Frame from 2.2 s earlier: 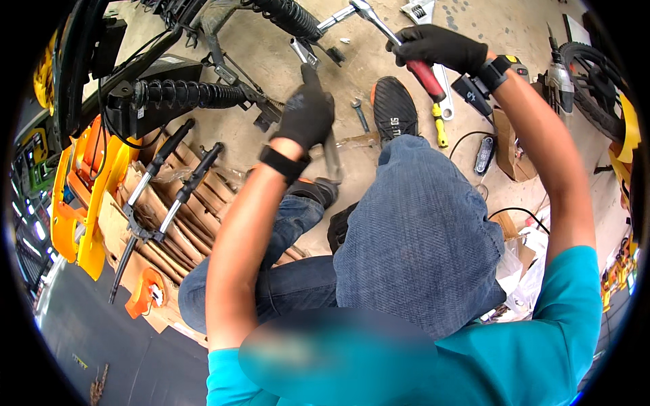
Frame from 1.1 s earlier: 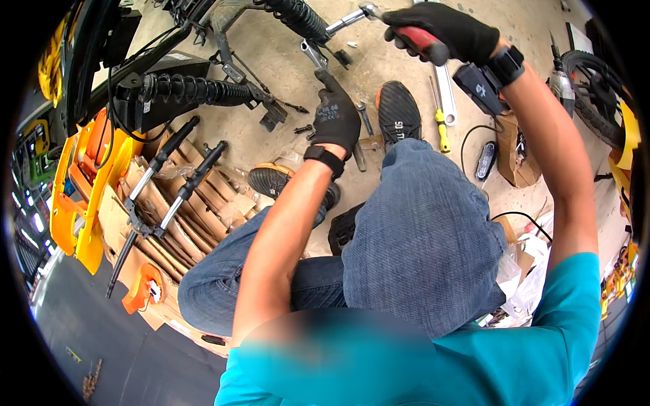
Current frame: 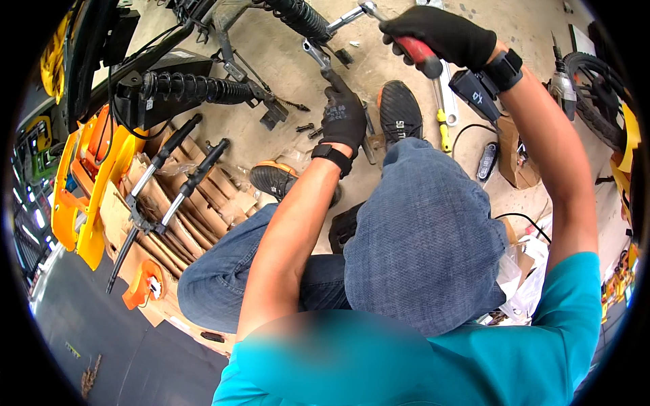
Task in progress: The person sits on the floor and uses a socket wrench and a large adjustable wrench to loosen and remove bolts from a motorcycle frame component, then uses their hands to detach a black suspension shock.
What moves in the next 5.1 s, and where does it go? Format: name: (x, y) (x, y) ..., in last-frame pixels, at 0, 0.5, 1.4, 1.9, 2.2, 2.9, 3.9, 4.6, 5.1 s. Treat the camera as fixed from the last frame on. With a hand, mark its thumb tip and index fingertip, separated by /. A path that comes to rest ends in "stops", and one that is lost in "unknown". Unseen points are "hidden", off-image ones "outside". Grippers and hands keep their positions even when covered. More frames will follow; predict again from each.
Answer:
red-handled ratchet socket wrench: (394, 32) (395, 44) (394, 46) (396, 40) (400, 48) (395, 44) (394, 40) (429, 61) hidden
large adjustable wrench with dark gray handle: (344, 103) (298, 94) (299, 91) (342, 99) (338, 108) (316, 117) (353, 128) stops
left hand: (348, 104)/(325, 72) (312, 72)/(315, 69) (315, 74)/(317, 63) (355, 101)/(323, 73) (347, 95)/(326, 66) (327, 103)/(322, 98) (315, 43)/(315, 39) (305, 41)/(312, 43) (305, 41)/(314, 42)
right hand: (400, 40)/(391, 37) (402, 60)/(398, 54) (401, 63)/(397, 53) (401, 54)/(400, 53) (409, 66)/(406, 59) (403, 63)/(398, 53) (363, 19)/(364, 8) (412, 44)/(417, 36) (328, 28)/(336, 37)

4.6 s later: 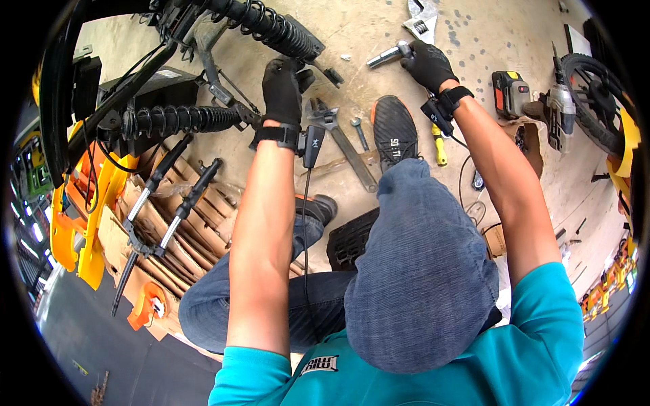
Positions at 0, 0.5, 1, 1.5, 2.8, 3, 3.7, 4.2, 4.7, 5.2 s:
red-handled ratchet socket wrench: (422, 71) hidden hidden hidden hidden hidden hidden (424, 84) stops
left hand: (293, 57)/(300, 58) (293, 58)/(302, 57) (294, 59)/(301, 57) (294, 59)/(304, 58) (293, 59)/(306, 61) (291, 55)/(305, 56) (291, 57)/(302, 63) (329, 147)/(330, 146) (334, 146)/(332, 142) (356, 100)/(355, 96)
right hand: (405, 53)/(410, 44) (316, 43)/(325, 51) (319, 46)/(326, 53) (318, 46)/(324, 52) (320, 45)/(326, 51) (317, 42)/(326, 51) (318, 42)/(325, 51) (421, 78)/(428, 81) (434, 109)/(444, 98) (434, 109)/(441, 98)

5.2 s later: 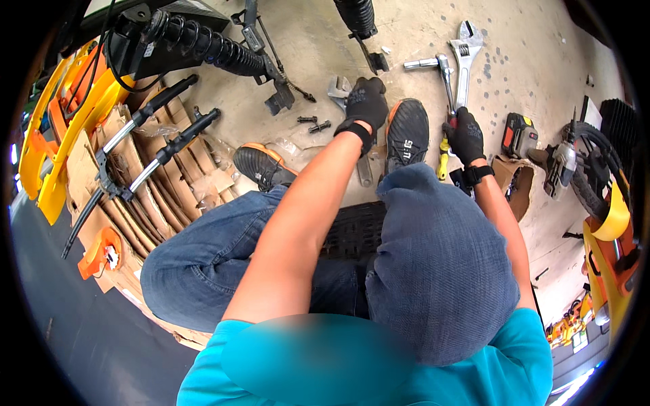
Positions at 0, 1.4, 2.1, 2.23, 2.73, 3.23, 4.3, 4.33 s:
large adjustable wrench with dark gray handle: (353, 132) (355, 139) (276, 86) (258, 71) (256, 53) (275, 57) (312, 41) (313, 42)
left hand: (377, 95)/(377, 90) (364, 138)/(348, 129) (304, 79)/(296, 74) (289, 68)/(281, 65) (292, 55)/(288, 48) (312, 76)/(306, 36) (343, 33)/(308, 15) (344, 33)/(308, 14)

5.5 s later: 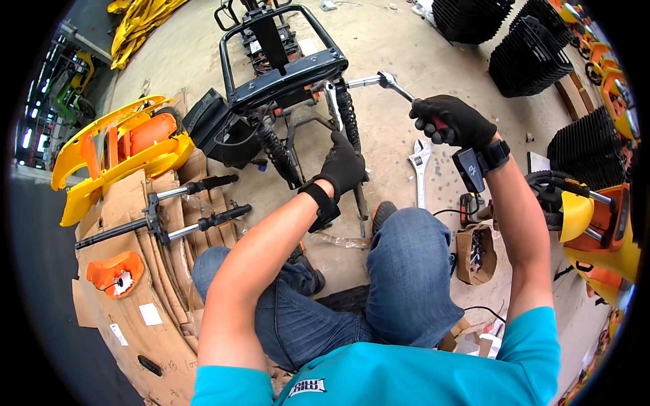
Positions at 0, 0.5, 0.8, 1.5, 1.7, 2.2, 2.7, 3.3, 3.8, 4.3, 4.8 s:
red-handled ratchet socket wrench: (414, 100) (414, 96) (408, 84) (405, 112) (408, 99) (407, 112) (413, 112) (413, 102) (400, 127) (410, 102) (415, 110)
left hand: (358, 156)/(338, 141) (355, 152)/(329, 131) (345, 158)/(339, 150) (346, 154)/(341, 150) (342, 157)/(337, 154) (346, 158)/(341, 156) (352, 162)/(349, 153) (355, 161)/(348, 159) (360, 159)/(354, 157) (357, 157)/(353, 152) (366, 159)/(349, 144)
right hand: (419, 104)/(419, 118) (415, 101)/(415, 111) (421, 102)/(404, 95) (405, 133)/(404, 125) (409, 118)/(409, 115) (407, 133)/(409, 127) (411, 129)/(415, 124) (420, 122)/(422, 117) (398, 150)/(402, 138) (414, 125)/(419, 120) (410, 129)/(415, 123)

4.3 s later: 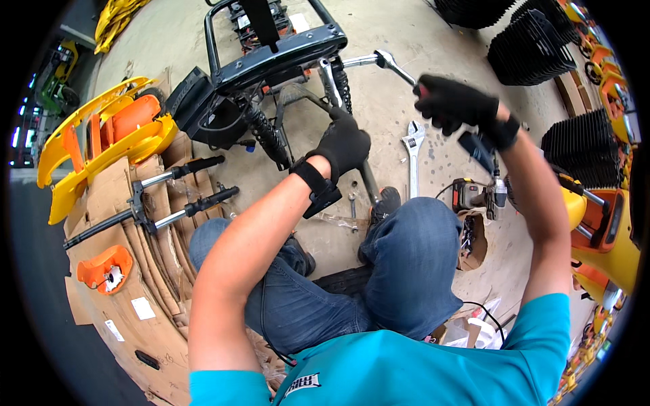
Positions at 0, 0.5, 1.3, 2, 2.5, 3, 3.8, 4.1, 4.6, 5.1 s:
red-handled ratchet socket wrench: (415, 85) (420, 94) (421, 79) (419, 79) (398, 104) (414, 103) (402, 110) (410, 105) (415, 86) (419, 79)
large adjustable wrench with dark gray handle: (350, 132) (357, 134) (352, 132) (350, 131) (354, 118) (362, 121) (353, 94) (348, 135) (330, 134) (319, 131)
left hand: (354, 139)/(350, 132) (364, 141)/(346, 125) (364, 140)/(332, 113) (363, 137)/(330, 115) (361, 133)/(356, 129) (366, 131)/(365, 119) (368, 112)/(369, 111) (350, 158)/(344, 146) (342, 134)/(327, 129) (333, 126)/(329, 125)
right hand: (419, 110)/(424, 105) (414, 113)/(419, 108) (420, 102)/(425, 98) (419, 97)/(424, 92) (391, 127)/(397, 114) (408, 123)/(414, 113) (396, 135)/(404, 122) (406, 128)/(411, 117) (421, 108)/(425, 106) (423, 98)/(428, 99)

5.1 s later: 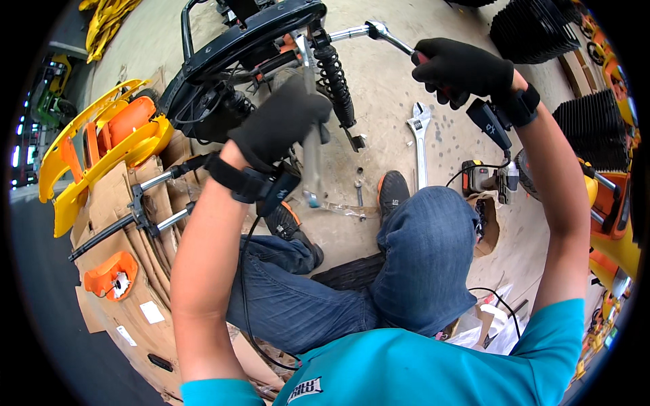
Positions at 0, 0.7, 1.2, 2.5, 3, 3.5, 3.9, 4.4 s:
red-handled ratchet socket wrench: (414, 55) (415, 56) (409, 63) (418, 60) (395, 88) (412, 80) (407, 86) (400, 89)
large adjustable wrench with dark gray handle: (310, 120) (301, 124) (322, 123) (343, 119) (342, 111) (349, 117) (345, 119) (348, 102)
left hand: (324, 113)/(320, 112) (311, 133)/(309, 118) (330, 133)/(330, 132) (356, 121)/(337, 119) (351, 119)/(350, 118) (359, 114)/(349, 116) (353, 127)/(349, 127) (362, 107)/(362, 111)
right hand: (420, 74)/(426, 76) (420, 74)/(429, 74) (406, 85)/(409, 81) (417, 77)/(420, 77) (392, 107)/(397, 83) (411, 100)/(416, 89) (407, 106)/(404, 83) (396, 114)/(399, 89)

